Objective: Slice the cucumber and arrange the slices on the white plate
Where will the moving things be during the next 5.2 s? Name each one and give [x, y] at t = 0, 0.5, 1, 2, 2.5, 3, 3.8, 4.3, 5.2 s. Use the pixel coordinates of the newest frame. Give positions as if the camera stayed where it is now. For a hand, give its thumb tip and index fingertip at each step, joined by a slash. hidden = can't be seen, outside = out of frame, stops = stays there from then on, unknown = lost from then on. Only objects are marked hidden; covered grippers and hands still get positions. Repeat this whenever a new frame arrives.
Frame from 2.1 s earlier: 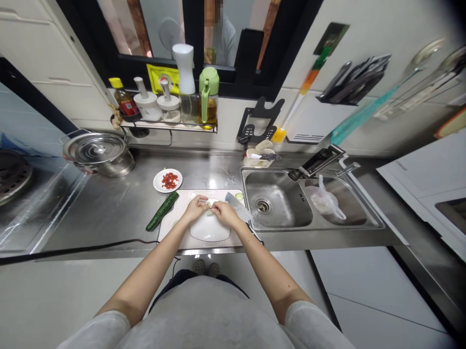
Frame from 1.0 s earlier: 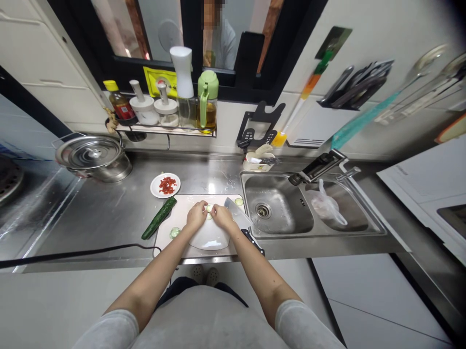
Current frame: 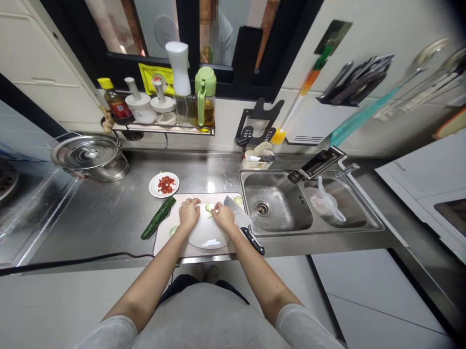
thin cucumber slice: hidden hidden hidden [175, 231] [177, 230] [195, 230] [200, 232] [203, 234] [208, 235]
left hand: [197, 207]/[199, 202] [189, 209]/[193, 206] [187, 210]/[190, 207] [172, 232]/[171, 228] [179, 228]/[175, 227] [194, 230]/[193, 221] [200, 231]/[198, 228] [199, 232]/[202, 231] [208, 233]/[206, 226]
right hand: [215, 209]/[216, 209] [230, 219]/[229, 215] [229, 219]/[227, 215] [232, 225]/[230, 221] [230, 226]/[226, 223] [198, 227]/[199, 229] [202, 229]/[203, 230] [205, 230]/[205, 232] [209, 234]/[211, 236]

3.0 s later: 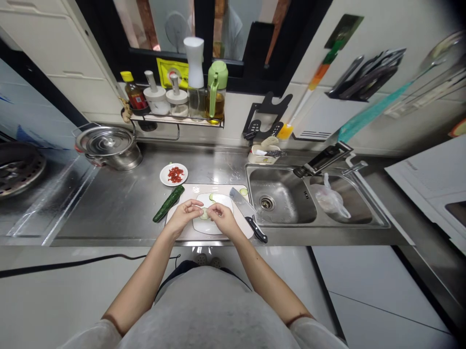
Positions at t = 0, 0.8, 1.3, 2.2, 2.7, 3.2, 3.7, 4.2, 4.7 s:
thin cucumber slice: [205, 212] [210, 214] [212, 216] [216, 219] [211, 202] [213, 199] stops
left hand: [204, 211]/[202, 205] [210, 213]/[207, 211] [208, 214]/[211, 213] [216, 217]/[214, 211] [216, 204]/[212, 199] [210, 201]/[210, 197] stops
right hand: [207, 210]/[208, 212] [211, 211]/[212, 213] [213, 212]/[214, 215] [217, 218]/[219, 220] [213, 201]/[217, 201] [215, 198]/[216, 198] [215, 198]/[216, 197] [218, 199]/[218, 197] [218, 202]/[218, 203]

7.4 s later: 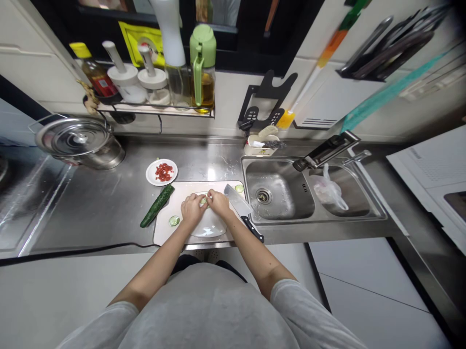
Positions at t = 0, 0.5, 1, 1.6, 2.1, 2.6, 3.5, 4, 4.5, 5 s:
thin cucumber slice: [174, 220] [174, 220] [174, 220] [174, 220] [174, 220] [174, 220] [174, 220] [174, 220] [187, 227] [200, 228]
left hand: [207, 200]/[205, 196] [190, 200]/[189, 194] [194, 218]/[196, 210] [208, 215]/[208, 207] [207, 214]/[207, 207] [186, 212]/[185, 208] [172, 223]/[171, 217] [170, 224]/[173, 221] [184, 227]/[182, 217] [198, 229]/[197, 218]
right hand: [208, 197]/[208, 196] [226, 194]/[224, 195] [224, 210]/[221, 208] [215, 209]/[213, 204] [214, 209]/[213, 205] [221, 212]/[220, 205] [236, 226]/[234, 219] [233, 228]/[230, 220] [214, 223]/[211, 218] [203, 224]/[203, 225]

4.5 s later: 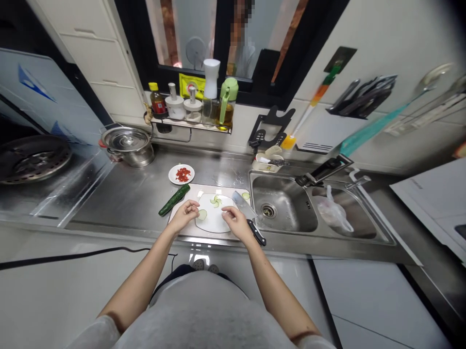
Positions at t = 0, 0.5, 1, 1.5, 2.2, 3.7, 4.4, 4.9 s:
thin cucumber slice: [202, 214] [213, 214] [216, 218] [218, 218] [227, 216] stops
left hand: [199, 213]/[198, 206] [212, 214]/[211, 206] [211, 215]/[216, 208] [213, 216]/[218, 209] [225, 210]/[223, 209] stops

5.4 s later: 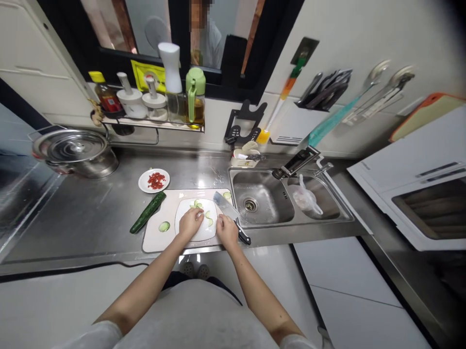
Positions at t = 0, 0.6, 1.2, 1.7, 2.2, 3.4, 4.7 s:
thin cucumber slice: [164, 226] [164, 226] [164, 226] [164, 228] [189, 228] [195, 228] [194, 223]
left hand: [202, 214]/[202, 212] [165, 227]/[165, 221] [163, 229]/[165, 225] [162, 229]/[163, 229] [191, 230]/[189, 226] [195, 227]/[194, 228] [196, 223]/[193, 225]
right hand: [219, 220]/[218, 216] [228, 226]/[225, 224] [220, 226]/[216, 224] [214, 229]/[210, 227] [191, 227]/[190, 231] [194, 221]/[199, 226] [196, 222]/[199, 226]

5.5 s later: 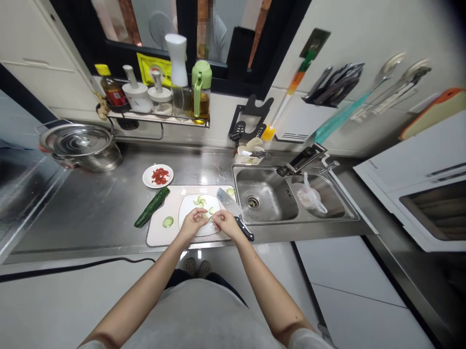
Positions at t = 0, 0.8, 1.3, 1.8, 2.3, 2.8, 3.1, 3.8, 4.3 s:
left hand: [210, 219]/[207, 212] [210, 214]/[210, 214] [210, 213]/[210, 213] [211, 213]/[210, 213] [211, 212]/[210, 214] [211, 212]/[210, 213] [209, 211]/[209, 211] [166, 217]/[165, 216] [167, 221]/[165, 218]
right hand: [211, 216]/[213, 218] [215, 211]/[216, 212] [216, 212]/[218, 209] [215, 211]/[218, 210] [214, 212]/[218, 210] [214, 211]/[218, 210] [222, 207]/[224, 209] [231, 221]/[229, 223] [223, 225]/[221, 227]

